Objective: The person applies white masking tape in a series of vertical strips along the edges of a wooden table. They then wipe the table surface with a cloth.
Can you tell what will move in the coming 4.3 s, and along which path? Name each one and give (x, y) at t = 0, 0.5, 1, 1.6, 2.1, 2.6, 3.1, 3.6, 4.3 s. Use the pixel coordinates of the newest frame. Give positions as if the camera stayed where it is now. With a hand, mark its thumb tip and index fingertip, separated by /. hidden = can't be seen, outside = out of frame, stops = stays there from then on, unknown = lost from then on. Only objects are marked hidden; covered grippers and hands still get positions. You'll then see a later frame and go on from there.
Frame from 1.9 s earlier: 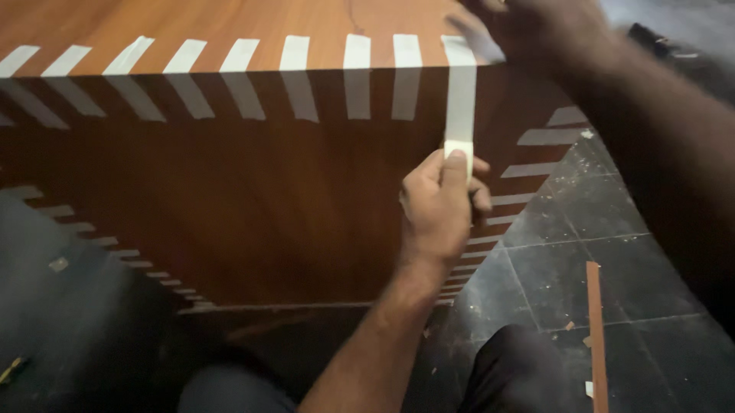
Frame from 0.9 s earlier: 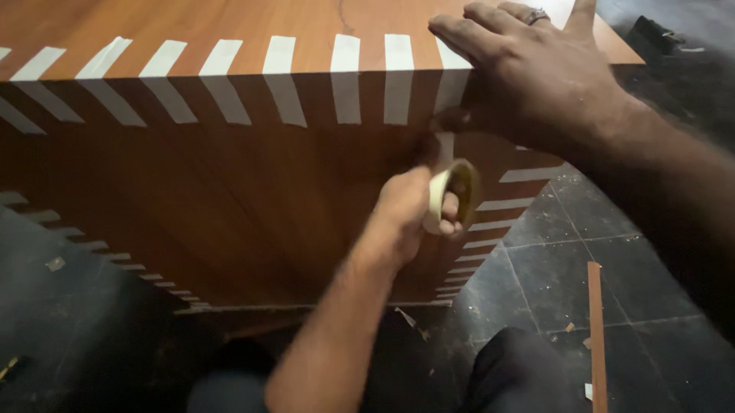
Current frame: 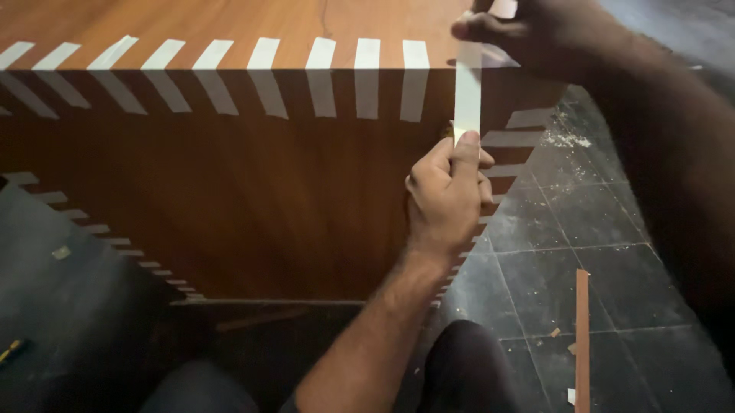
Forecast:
masking tape roll: (465, 149) (470, 160) (472, 221) (500, 267) (505, 260) (558, 189) (554, 149) (535, 172) (534, 211)
left hand: (475, 136)/(489, 167) (471, 154)/(493, 178) (468, 181)/(494, 214) (504, 225)/(518, 253) (521, 249)/(520, 292) (579, 216)/(590, 214) (568, 143)/(578, 178) (537, 155)/(558, 184) (537, 163)/(557, 201)
right hand: (462, 36)/(477, 22) (462, 36)/(485, 20) (484, 121)/(467, 37) (457, 153)/(449, 44) (493, 139)/(478, 46) (580, 164)/(586, 146) (536, 46)/(544, 41) (547, 14)/(541, 3) (549, 117)/(534, 19)

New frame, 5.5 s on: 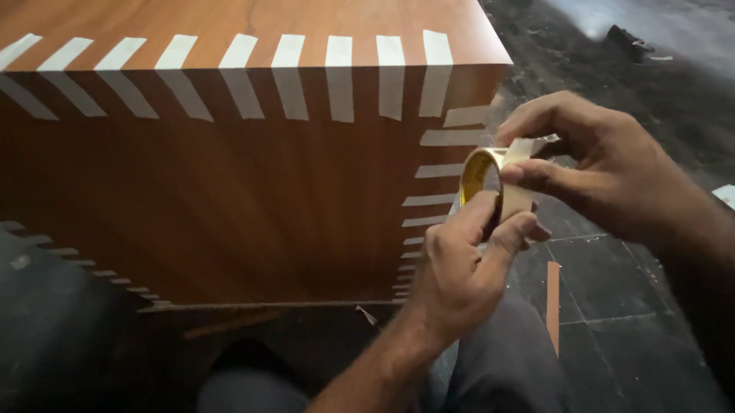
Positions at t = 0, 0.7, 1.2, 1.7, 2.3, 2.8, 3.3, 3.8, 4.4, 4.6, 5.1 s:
masking tape roll: (494, 187) (475, 137) (484, 140) (471, 166) (467, 200) (512, 291) (372, 307) (382, 318) outside outside outside
left hand: (523, 214)/(529, 217) (489, 120)/(508, 151) (495, 123)/(519, 154) (474, 142)/(498, 165) (470, 148)/(490, 178) (511, 247)/(521, 269) (381, 297)/(383, 302) (391, 311)/(385, 306) outside outside outside
right hand: (512, 171)/(510, 144) (465, 17)/(476, 35) (482, 28)/(479, 31) (498, 0)/outside (465, 115)/outside (467, 118)/outside (458, 117)/outside (478, 75)/outside outside outside (527, 56)/(454, 57)

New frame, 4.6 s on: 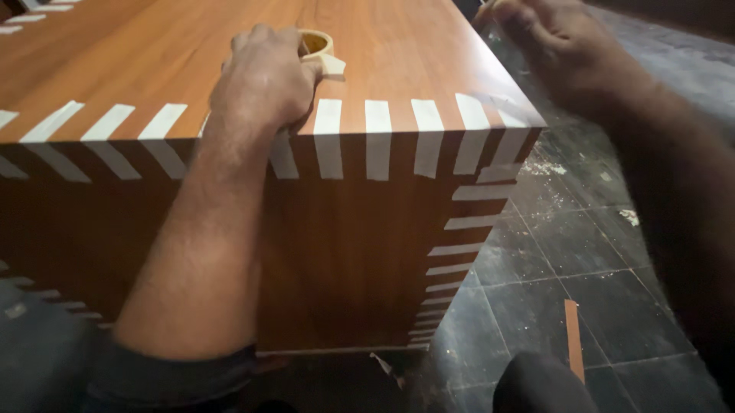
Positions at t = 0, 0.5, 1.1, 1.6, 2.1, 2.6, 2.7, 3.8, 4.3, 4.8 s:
masking tape roll: (310, 52) (325, 49) (279, 52) stops
left hand: (316, 64)/(300, 48) (329, 51)/(326, 23) (432, 71)/(429, 77) (455, 68)/(438, 58) (462, 70)/(438, 56) (490, 64)/(476, 49) (467, 124)/(458, 89) outside outside outside
right hand: (496, 13)/(476, 34) (553, 138)/(473, 127) (491, 158)/(469, 139) (487, 158)/(472, 135) (485, 154)/(463, 149) (496, 155)/(475, 134) (496, 155)/(471, 136) (410, 24)/outside outside outside

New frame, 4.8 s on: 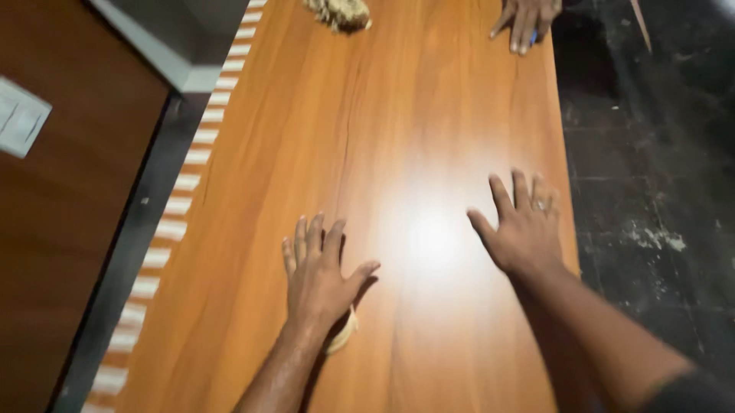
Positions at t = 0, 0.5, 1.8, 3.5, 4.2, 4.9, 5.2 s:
crumpled beige cloth: (339, 13) (339, 13) (388, 241) hidden (396, 259) (418, 236) (405, 251)
left hand: (373, 268)/(338, 223) (363, 41)/outside (413, 292)/(397, 258) unknown
right hand: (470, 216)/(496, 176) (455, 246)/(480, 202) outside (521, 77)/(519, 62) (505, 82)/(512, 72) (404, 246)/(399, 206) (390, 257)/(389, 228)

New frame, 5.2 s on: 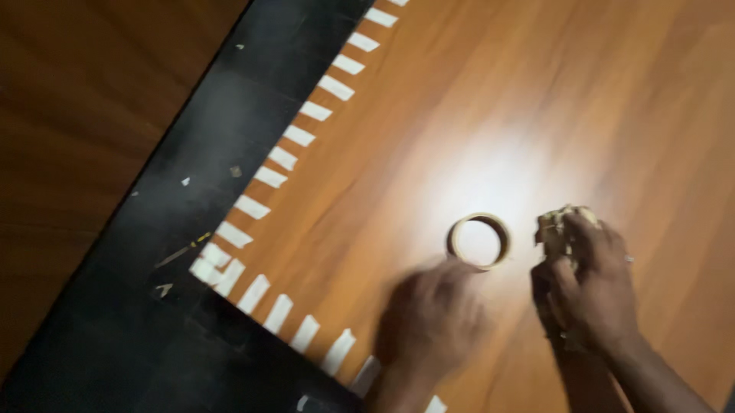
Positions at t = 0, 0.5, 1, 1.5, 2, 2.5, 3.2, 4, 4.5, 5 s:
crumpled beige cloth: (566, 247) (559, 260) (561, 247) (571, 257) (545, 209) (561, 228) (439, 140) (467, 190) (544, 139) (537, 165)
left hand: (476, 306)/(473, 269) (351, 228)/(333, 201) (396, 200)/(385, 172) (428, 117)/(423, 100) (314, 195)/(315, 170) (303, 167)/(303, 145) (381, 123)/(396, 103) (491, 58)/(492, 49) (507, 52)/(519, 43) (513, 64)/(539, 47)
right hand: (555, 250)/(570, 214) (548, 274)/(570, 239) (549, 257)/(568, 225) (561, 273)/(583, 246) (539, 223)/(550, 199) (554, 252)/(557, 234) (436, 140)/(464, 118) (458, 196)/(477, 180) (532, 135)/(577, 138) (507, 176)/(529, 149)

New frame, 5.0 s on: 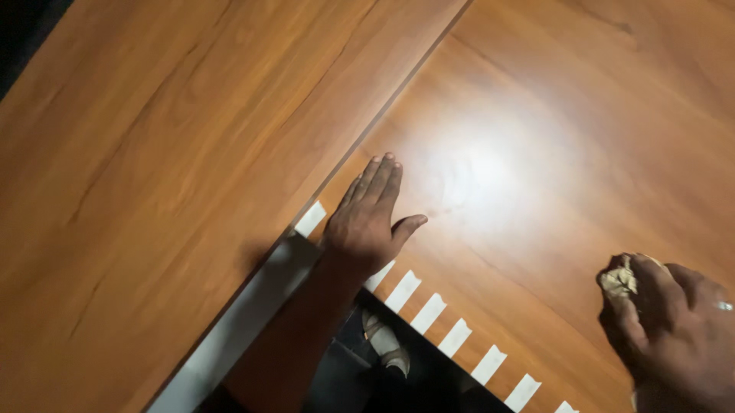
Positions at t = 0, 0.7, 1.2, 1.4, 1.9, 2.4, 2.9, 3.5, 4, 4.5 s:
masking tape roll: hidden hidden (695, 309) (657, 300) (633, 272) stops
crumpled beige cloth: (625, 287) (501, 192) (460, 122) (462, 137) (461, 155) (554, 387) outside outside outside (624, 323)
left hand: (424, 220)/(396, 163) (509, 180)/(481, 135) (438, 173)/(468, 110) (461, 178)/(475, 117) (456, 183)/(475, 133) (548, 409)/(585, 382) outside outside outside (623, 343)/(630, 324)
right hand: (612, 315)/(606, 290) (561, 149)/(534, 130) (644, 308)/(707, 312) (607, 307)/(634, 295) (546, 286)/(609, 278) outside/(623, 393) outside outside outside (658, 349)/(658, 332)

